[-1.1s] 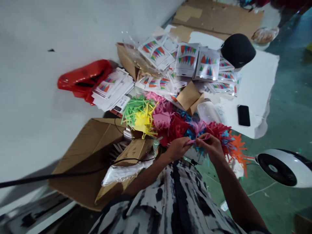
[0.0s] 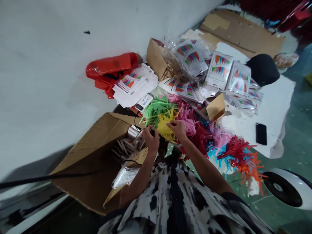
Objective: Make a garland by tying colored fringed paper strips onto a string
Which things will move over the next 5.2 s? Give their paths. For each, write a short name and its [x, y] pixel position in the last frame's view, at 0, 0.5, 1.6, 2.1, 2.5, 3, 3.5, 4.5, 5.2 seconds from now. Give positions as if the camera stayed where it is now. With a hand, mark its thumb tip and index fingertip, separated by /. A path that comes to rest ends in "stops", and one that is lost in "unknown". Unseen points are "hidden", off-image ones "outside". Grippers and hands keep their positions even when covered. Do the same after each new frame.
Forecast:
yellow fringed paper strip: [166, 125] [174, 122] [235, 175] [233, 187] [259, 178] [227, 171] [219, 169] [214, 167] [216, 168]
left hand: [155, 130]/[153, 127] [157, 122]/[163, 123] [228, 172]/[230, 175] [233, 178]/[232, 181] [237, 154]/[247, 155] [217, 181]/[228, 182] [210, 175]/[215, 176] [211, 163]/[207, 161] [213, 166]/[217, 165]
right hand: [167, 123]/[169, 126] [187, 114]/[186, 116] [238, 182]/[238, 174] [241, 195]/[240, 185] [274, 205]/[283, 195] [218, 181]/[219, 175] [216, 181]/[213, 176] [219, 172]/[217, 176] [220, 170]/[217, 174]

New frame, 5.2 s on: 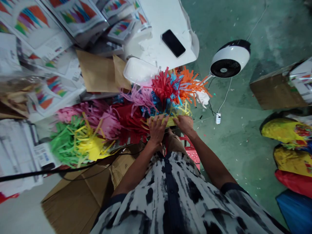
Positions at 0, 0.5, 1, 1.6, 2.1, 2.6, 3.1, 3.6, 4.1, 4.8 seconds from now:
left hand: [165, 124]/[168, 119] [169, 130]/[175, 125] [163, 132]/[168, 128] [172, 133]/[175, 127] [169, 129]/[169, 130] [166, 124]/[164, 126] [168, 126]/[172, 123] [161, 131]/[165, 130] [167, 133]/[171, 128] [170, 128]/[171, 128]
right hand: [174, 118]/[178, 121] [199, 120]/[196, 112] [180, 128]/[175, 124] [178, 130]/[176, 127] [178, 128]/[177, 127] [178, 122]/[180, 125] [177, 125]/[175, 123] [180, 130]/[176, 125] [182, 130]/[175, 126] [180, 127]/[179, 128]

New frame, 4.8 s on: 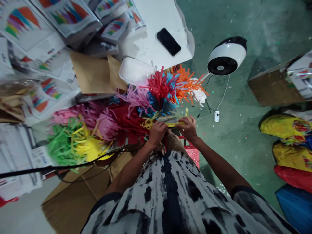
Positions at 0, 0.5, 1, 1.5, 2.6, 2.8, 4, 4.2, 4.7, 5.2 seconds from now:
yellow fringed paper strip: [171, 124] [170, 124] [170, 123] [170, 123] [170, 125] [169, 126] [169, 129] [168, 128] [154, 142] [138, 160]
left hand: [168, 128]/[168, 127] [165, 124]/[164, 126] [170, 128]/[170, 127] [168, 131]/[171, 127] [167, 128]/[166, 128] [166, 127]/[165, 128] [168, 132]/[169, 133] [168, 131]/[168, 133] [158, 136]/[164, 134] [138, 151]/[144, 141]
right hand: [177, 126]/[176, 127] [177, 123]/[178, 125] [174, 128]/[172, 127] [176, 129]/[173, 126] [175, 126]/[175, 127] [175, 126]/[175, 127] [173, 130]/[170, 129] [172, 129]/[169, 129] [168, 128]/[161, 128] [132, 139]/[135, 137]

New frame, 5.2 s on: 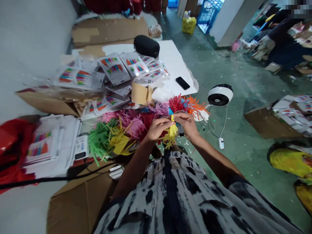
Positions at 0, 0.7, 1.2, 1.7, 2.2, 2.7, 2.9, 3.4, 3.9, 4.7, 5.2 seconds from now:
yellow fringed paper strip: [172, 132] [159, 117] [165, 115] [164, 118] [163, 115] [163, 104] [163, 104] [161, 106] [163, 106] [164, 109] [177, 115]
left hand: [174, 123]/[174, 123] [161, 104]/[160, 107] [168, 104]/[166, 108] [163, 107]/[161, 107] [161, 102]/[160, 105] [165, 98]/[165, 100] [164, 98]/[165, 100] [163, 101]/[164, 102] [164, 101]/[165, 102] [167, 103]/[166, 104] [177, 114]/[179, 122]
right hand: [173, 115]/[172, 117] [170, 109]/[167, 105] [165, 97]/[164, 101] [165, 97]/[164, 98] [162, 95]/[161, 96] [166, 93]/[165, 95] [165, 94]/[165, 96] [166, 96]/[166, 97] [165, 99]/[165, 98] [167, 101]/[167, 103] [178, 110]/[178, 114]

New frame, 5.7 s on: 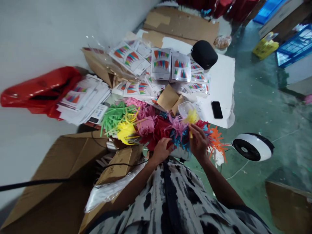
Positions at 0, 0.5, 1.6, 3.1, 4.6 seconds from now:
yellow fringed paper strip: [192, 120] [172, 122] stops
yellow fringed paper strip: hidden [124, 129] [122, 128] [120, 125] [101, 121]
left hand: [173, 145]/[172, 141] [146, 147]/[148, 146] [118, 135]/[120, 137] [127, 136]/[126, 132] unknown
right hand: [189, 134]/[187, 128] [154, 135]/[152, 133] [129, 134]/[130, 134] [125, 122]/[127, 123] [125, 117]/[127, 116]

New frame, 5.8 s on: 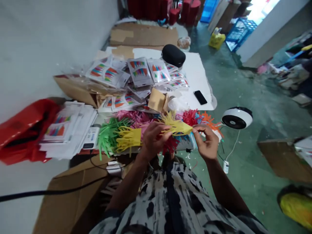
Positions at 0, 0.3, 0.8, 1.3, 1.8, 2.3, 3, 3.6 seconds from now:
yellow fringed paper strip: [178, 127] [188, 147] [191, 172] [202, 136] [188, 145] stops
left hand: [169, 132]/[169, 127] [190, 151]/[187, 152] [192, 174]/[187, 168] [193, 134]/[195, 134] [177, 147]/[180, 143] [185, 152]/[188, 151] [181, 144]/[180, 143] [183, 144]/[186, 139]
right hand: [194, 130]/[193, 130] [195, 154]/[195, 150] [196, 170]/[200, 173] [215, 143]/[213, 141] [192, 153]/[189, 152] [192, 153]/[190, 152] [192, 145]/[193, 147] [192, 145]/[193, 147]

